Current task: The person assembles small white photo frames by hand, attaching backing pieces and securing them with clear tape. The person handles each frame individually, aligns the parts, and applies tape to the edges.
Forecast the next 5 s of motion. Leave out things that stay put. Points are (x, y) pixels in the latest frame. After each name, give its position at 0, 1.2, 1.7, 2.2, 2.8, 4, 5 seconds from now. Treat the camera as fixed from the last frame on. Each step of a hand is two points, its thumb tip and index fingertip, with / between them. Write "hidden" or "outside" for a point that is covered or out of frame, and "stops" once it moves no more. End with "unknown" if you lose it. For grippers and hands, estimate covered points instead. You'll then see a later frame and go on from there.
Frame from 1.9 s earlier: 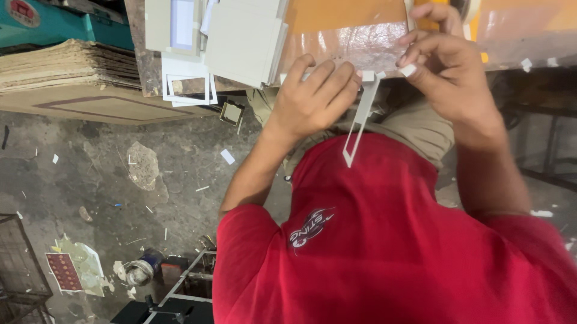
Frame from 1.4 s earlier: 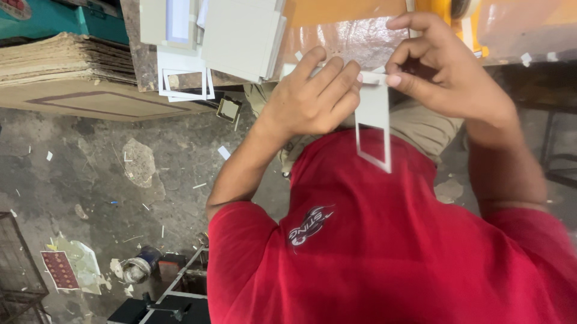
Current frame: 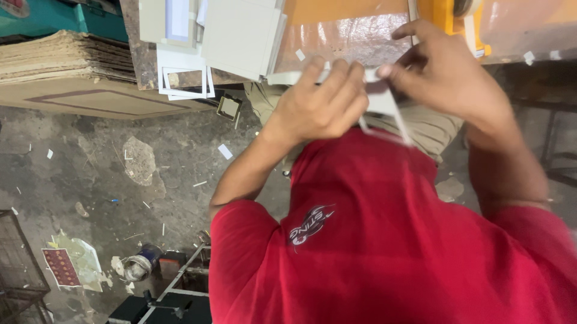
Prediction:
white cardboard photo frame: (377, 101) (352, 45) (347, 61) (340, 59) (343, 59) (356, 72) (368, 100)
left hand: (355, 84)/(346, 81) (329, 24)/(331, 12) (336, 33)/(335, 25) (328, 32)/(328, 22) (331, 31)/(330, 19) (337, 39)/(342, 25) (361, 70)/(372, 57)
right hand: (389, 68)/(395, 46) (370, 40)/(377, 22) (370, 43)/(374, 29) (479, 47)/(485, 41) (476, 64)/(479, 67) (430, 97)/(449, 67) (424, 85)/(450, 62)

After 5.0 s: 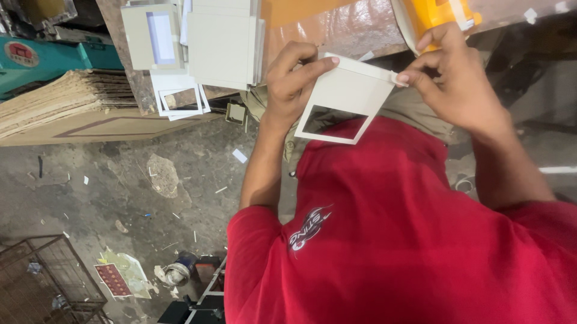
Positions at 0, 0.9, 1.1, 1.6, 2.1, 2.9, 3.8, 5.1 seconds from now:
white cardboard photo frame: (344, 99) (346, 106) (343, 110) (340, 56) (345, 55) (355, 61) (349, 58) (332, 26)
left hand: (330, 72)/(335, 59) (331, 82)/(341, 70) (337, 93)/(338, 75) (297, 50)/(294, 39) (299, 70)/(304, 51) (342, 24)/(349, 13) (341, 15)/(351, 2) (338, 69)/(324, 51)
right hand: (403, 72)/(426, 44) (392, 82)/(416, 57) (389, 86)/(412, 59) (386, 49)/(386, 30) (366, 33)/(366, 29) (366, 39)/(366, 35) (361, 34)/(368, 30) (477, 19)/(478, 22)

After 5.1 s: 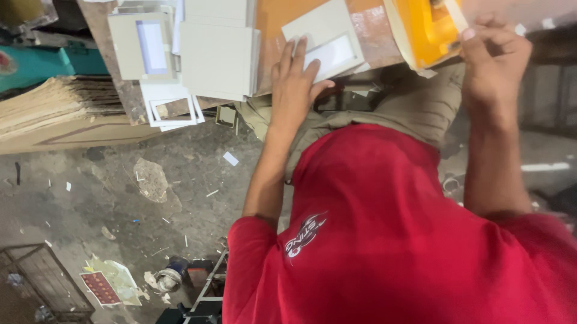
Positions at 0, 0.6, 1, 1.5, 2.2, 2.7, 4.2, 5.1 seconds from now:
small piece of tape: hidden hidden (453, 89) (373, 74) (335, 66) (337, 67) hidden hidden
right hand: (466, 37)/(466, 40) (467, 66)/(469, 69) (460, 93)/(463, 96) (375, 78)/(393, 63) (338, 62)/(361, 52) (339, 62)/(362, 52) (340, 48)/(365, 21) (339, 64)/(340, 54)

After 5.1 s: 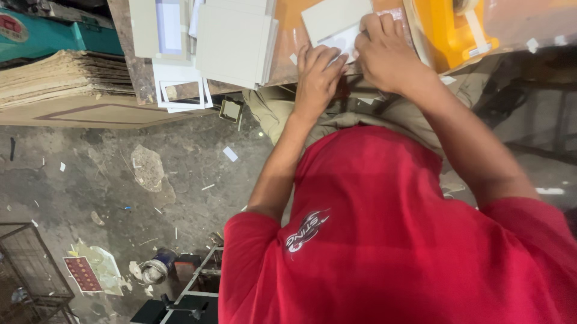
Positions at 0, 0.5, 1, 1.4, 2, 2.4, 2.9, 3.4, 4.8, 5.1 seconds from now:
white cardboard photo frame: (339, 25) (340, 22) (337, 21) (338, 20) (339, 16) (335, 15) (335, 9) (334, 9) (345, 13) (333, 28)
small piece of tape: hidden hidden hidden hidden (424, 99) (364, 38) (361, 32) (351, 30) (351, 36) hidden
left hand: (345, 69)/(345, 56) (311, 56)/(326, 38) (310, 53)/(316, 35) (310, 53)/(315, 36) (366, 44)/(349, 29) (352, 47)/(346, 40) (351, 47)/(346, 40) (353, 45)/(347, 37) (347, 49)/outside (314, 65)/(334, 12)
right hand: (360, 57)/(362, 46) (483, 47)/(492, 33) (494, 32)/(490, 33) (482, 65)/(487, 65) (430, 101)/(455, 73) (375, 33)/(392, 12) (364, 29)/(389, 7) (357, 28)/(384, 15) (370, 37)/(388, 10) (446, 67)/(463, 40)

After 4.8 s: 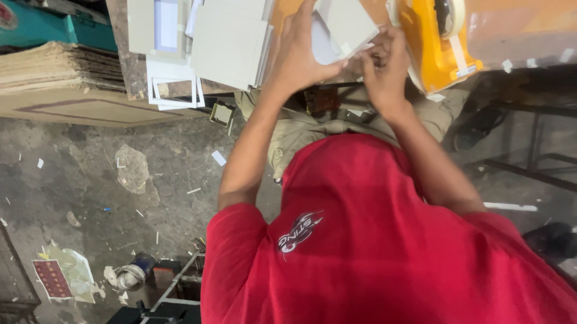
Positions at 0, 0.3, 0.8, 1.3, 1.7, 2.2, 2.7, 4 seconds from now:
white cardboard photo frame: (341, 27) (328, 39) (324, 27) (324, 25) (326, 27) (327, 30) (329, 34) (335, 31)
small piece of tape: hidden hidden hidden hidden (483, 99) (361, 83) (339, 44) (345, 51)
left hand: (341, 61)/outside (309, 74)/(330, 25) (306, 53)/(310, 30) (307, 50)/(301, 33) (311, 48)/(304, 32) (340, 51)/(315, 23) (335, 65)/(313, 29) (338, 66)/(312, 3)
right hand: (363, 51)/(380, 27) (431, 83)/(447, 58) (471, 56)/(469, 62) (463, 90)/(464, 91) (490, 105)/(493, 100) (365, 82)/(375, 78) (343, 48)/(363, 24) (352, 57)/(373, 39)

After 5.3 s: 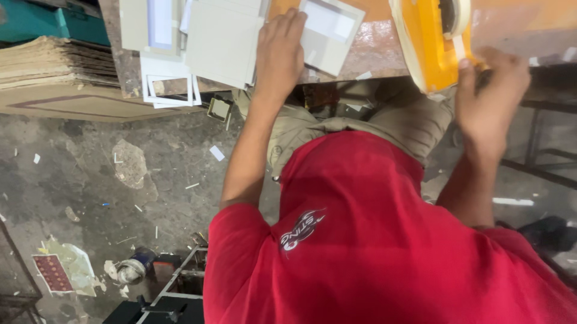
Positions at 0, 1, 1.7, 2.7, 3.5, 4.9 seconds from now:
small piece of tape: hidden hidden (361, 99) (343, 53) (337, 54) hidden
left hand: (292, 43)/(299, 13) (303, 45)/(307, 25) (315, 54)/(312, 38) (338, 59)/(300, 18) (336, 64)/(297, 21) (327, 67)/(293, 12)
right hand: (469, 72)/(479, 61) (460, 83)/(475, 85) (364, 106)/(371, 69) (347, 49)/(360, 19) (336, 52)/(359, 33) (479, 62)/(488, 55)

